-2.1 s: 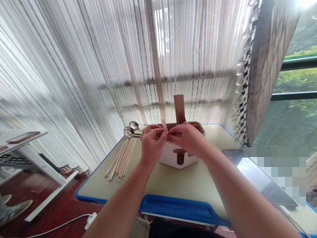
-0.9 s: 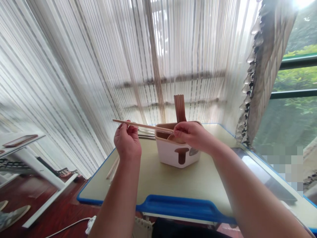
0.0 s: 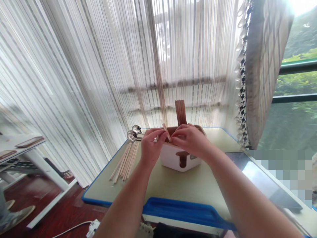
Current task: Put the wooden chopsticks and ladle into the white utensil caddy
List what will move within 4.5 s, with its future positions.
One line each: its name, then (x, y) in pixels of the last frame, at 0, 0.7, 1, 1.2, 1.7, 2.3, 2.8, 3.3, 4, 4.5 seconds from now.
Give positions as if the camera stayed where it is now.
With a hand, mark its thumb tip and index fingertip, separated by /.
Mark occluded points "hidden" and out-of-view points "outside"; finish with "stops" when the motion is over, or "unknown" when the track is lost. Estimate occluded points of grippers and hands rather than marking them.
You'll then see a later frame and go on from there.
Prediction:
light wooden chopsticks: (167, 133) (169, 133) (173, 134) (179, 135) (196, 137) (196, 137) (196, 137) (196, 137) hidden hidden
light wooden chopsticks: hidden hidden hidden hidden hidden (130, 148) (130, 141) (160, 146) (195, 123) (196, 135)
left hand: (166, 133)/(166, 131) (157, 133)/(157, 128) (149, 139)/(146, 136) (138, 159)/(135, 155) (129, 167)/(132, 165) (123, 160)/(124, 155) (124, 160)/(126, 152) (147, 167)/(150, 159) (175, 139)/(176, 132) (190, 151)/(192, 142)
right hand: (173, 137)/(171, 140) (172, 137)/(171, 140) (174, 133)/(171, 131) (167, 145)/(164, 138) (147, 173)/(139, 165) (147, 166)/(145, 165) (146, 166)/(144, 162) (162, 152)/(158, 151) (199, 123)/(195, 124) (202, 128)/(201, 122)

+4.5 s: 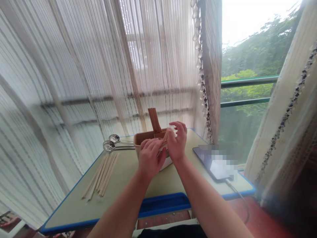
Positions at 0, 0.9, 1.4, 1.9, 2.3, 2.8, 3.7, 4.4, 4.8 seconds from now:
light wooden chopsticks: (167, 136) (156, 132) (140, 134) (140, 135) (143, 137) stops
left hand: (164, 150)/(165, 142) (157, 140)/(157, 137) (141, 134)/(139, 134) unknown
right hand: (171, 129)/(171, 125) (159, 131)/(158, 127) (156, 136)/(152, 131) (151, 144)/(147, 144) (150, 145)/(148, 146) (152, 142)/(149, 140) (163, 124)/(159, 122) (163, 125)/(161, 125) (163, 124)/(161, 124)

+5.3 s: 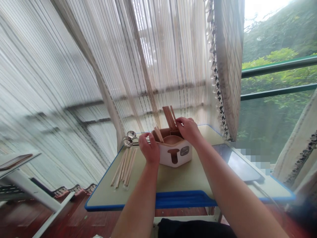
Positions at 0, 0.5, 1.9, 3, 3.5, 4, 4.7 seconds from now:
left hand: (150, 134)/(150, 135) (150, 134)/(151, 135) (156, 136)/(155, 133) (157, 131)/(157, 137) (151, 133)/(147, 129) (135, 169)/(130, 165) (128, 172)/(131, 170)
right hand: (179, 122)/(175, 122) (176, 124)/(173, 123) (165, 135)/(164, 136) (172, 133)/(167, 131) (173, 132)/(167, 128) (143, 171)/(134, 164) (145, 169)/(141, 159)

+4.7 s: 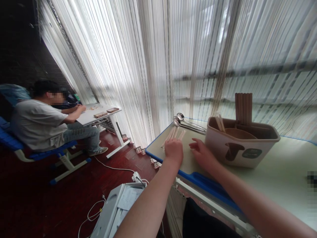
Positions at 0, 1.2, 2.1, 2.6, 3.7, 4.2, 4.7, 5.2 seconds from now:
light wooden chopsticks: hidden (182, 127) (199, 134) (279, 121) (238, 117) (225, 121) (220, 122) (222, 124)
left hand: (178, 144)/(179, 144) (178, 135)/(178, 136) (181, 142)/(183, 142) (190, 143)/(191, 142) (222, 133)/(221, 124) (216, 131)/(212, 122) (220, 132)/(217, 121) (202, 134)/(198, 125)
right hand: (193, 150)/(191, 139) (193, 144)/(188, 141) (201, 139)/(199, 133) (280, 124)/(273, 126) (238, 122)/(237, 123) (231, 125)/(233, 126) (229, 128)/(226, 128) (241, 133)/(246, 121)

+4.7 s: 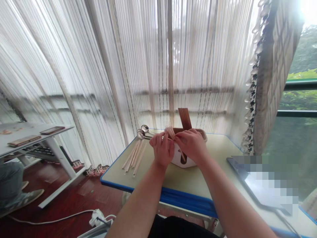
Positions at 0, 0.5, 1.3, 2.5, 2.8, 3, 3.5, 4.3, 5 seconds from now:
light wooden chopsticks: hidden hidden (145, 152) (169, 136) (190, 122) (197, 116) (185, 128) (181, 136) (174, 134)
left hand: (171, 142)/(168, 132) (159, 146)/(155, 138) (132, 165)/(136, 162) (161, 165)/(162, 160) (185, 146)/(184, 142) (169, 139)/(165, 135) (177, 151)/(168, 138) (178, 152)/(170, 137) (180, 153)/(170, 137)
right hand: (177, 137)/(176, 137) (182, 142)/(183, 132) (149, 172)/(146, 166) (161, 144)/(160, 150) (190, 116)/(187, 124) (198, 113)/(193, 120) (184, 126)/(185, 132) (176, 131)/(176, 132) (171, 131)/(170, 130)

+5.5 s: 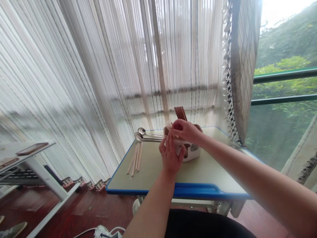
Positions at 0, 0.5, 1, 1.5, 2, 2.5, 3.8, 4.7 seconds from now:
light wooden chopsticks: hidden hidden hidden hidden hidden (136, 159) (147, 153) (145, 137)
left hand: (182, 148)/(171, 135) (182, 148)/(172, 135) (182, 148)/(173, 135) (178, 147)/(174, 135) (170, 146)/(164, 139) (128, 153)/(129, 150) (134, 157)/(136, 158) (144, 132)/(146, 134)
right hand: (172, 131)/(173, 129) (174, 131)/(174, 130) (173, 130)/(172, 127) (177, 127)/(174, 126) (177, 132)/(172, 126) (142, 152)/(139, 151) (152, 157)/(153, 158) (152, 147)/(149, 144)

